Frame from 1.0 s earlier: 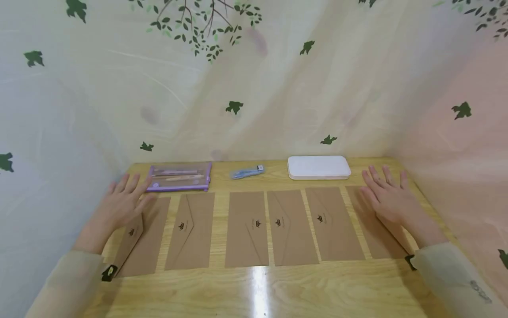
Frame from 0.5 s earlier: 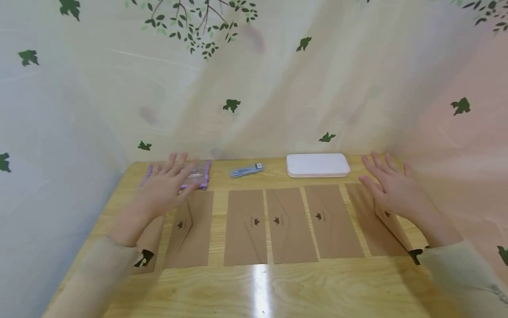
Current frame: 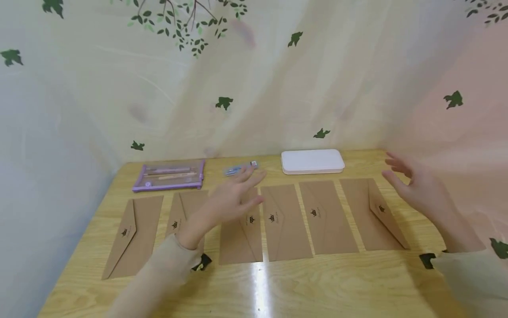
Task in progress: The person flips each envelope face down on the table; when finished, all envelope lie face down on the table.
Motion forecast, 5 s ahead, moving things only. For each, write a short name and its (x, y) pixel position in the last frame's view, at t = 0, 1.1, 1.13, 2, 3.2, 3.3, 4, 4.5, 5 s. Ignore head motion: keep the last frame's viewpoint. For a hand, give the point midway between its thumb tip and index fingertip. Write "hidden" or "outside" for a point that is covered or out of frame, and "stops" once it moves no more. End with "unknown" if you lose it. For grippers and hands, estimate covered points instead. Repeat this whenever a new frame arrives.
left hand: (265, 186) (336, 204) (337, 203) (348, 202) (349, 200) (348, 200) stops
right hand: (384, 163) (389, 197) (389, 198) (382, 206) stops

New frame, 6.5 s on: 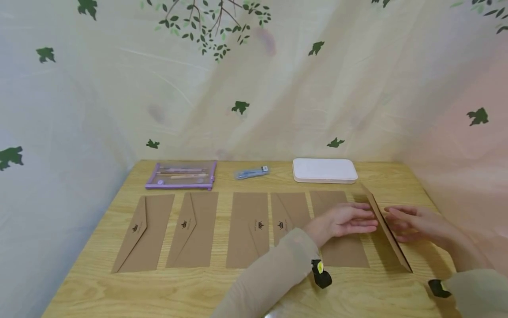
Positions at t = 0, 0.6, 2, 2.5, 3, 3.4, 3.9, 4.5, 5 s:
brown paper envelope: (387, 229) (390, 225) (397, 226) (395, 226) (389, 226) (389, 228) stops
left hand: (373, 211) (381, 211) (370, 213) (367, 216) (367, 215) (368, 215) (368, 217) (368, 216) (359, 212)

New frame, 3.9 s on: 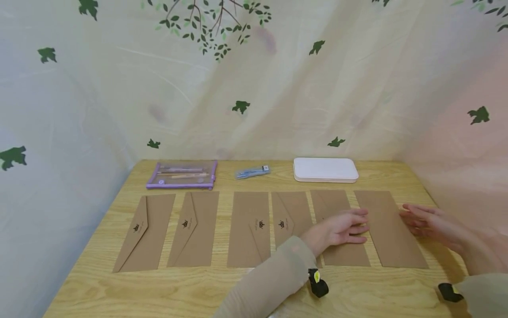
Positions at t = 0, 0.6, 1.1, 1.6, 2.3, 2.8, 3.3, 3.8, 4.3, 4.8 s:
left hand: (369, 216) (369, 215) (360, 211) (336, 204) (318, 211) stops
right hand: (405, 208) (407, 206) (399, 205) (370, 204) (359, 209) (355, 210) stops

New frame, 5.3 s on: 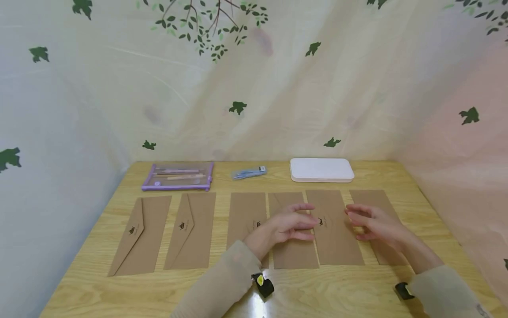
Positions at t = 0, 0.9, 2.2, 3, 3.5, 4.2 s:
left hand: (317, 215) (318, 212) (319, 211) (320, 213) (320, 209) (328, 208)
right hand: (348, 211) (353, 213) (354, 212) (361, 213) (358, 213) (344, 214)

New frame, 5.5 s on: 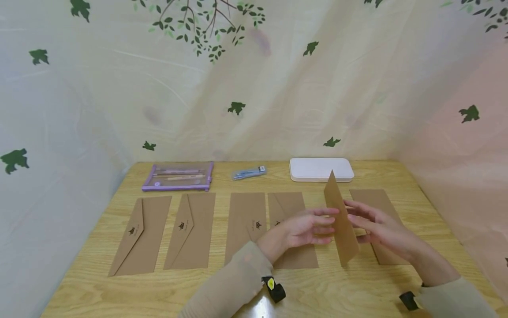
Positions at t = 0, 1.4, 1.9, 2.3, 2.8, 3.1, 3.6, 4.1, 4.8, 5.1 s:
left hand: (338, 216) (320, 213) (316, 210) (315, 208) (316, 209) (316, 210) (315, 211) (292, 204) (269, 205) (269, 206)
right hand: (346, 209) (360, 211) (361, 217) (360, 216) (360, 217) (360, 215) (359, 212) (335, 205) (312, 211) (310, 213)

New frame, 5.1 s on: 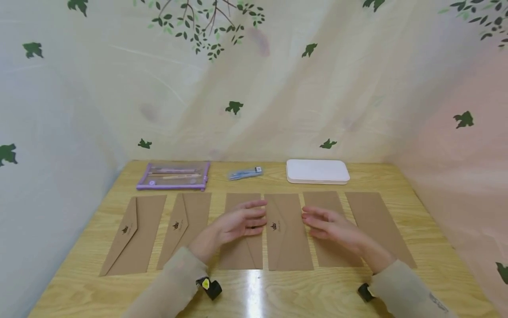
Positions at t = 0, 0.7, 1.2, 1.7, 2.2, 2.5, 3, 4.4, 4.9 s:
left hand: (265, 207) (264, 209) (264, 209) (264, 208) (264, 208) (264, 207) (264, 205) (273, 207) (278, 208)
right hand: (306, 215) (305, 216) (305, 215) (305, 215) (305, 215) (305, 215) (304, 214) (292, 215) (292, 215)

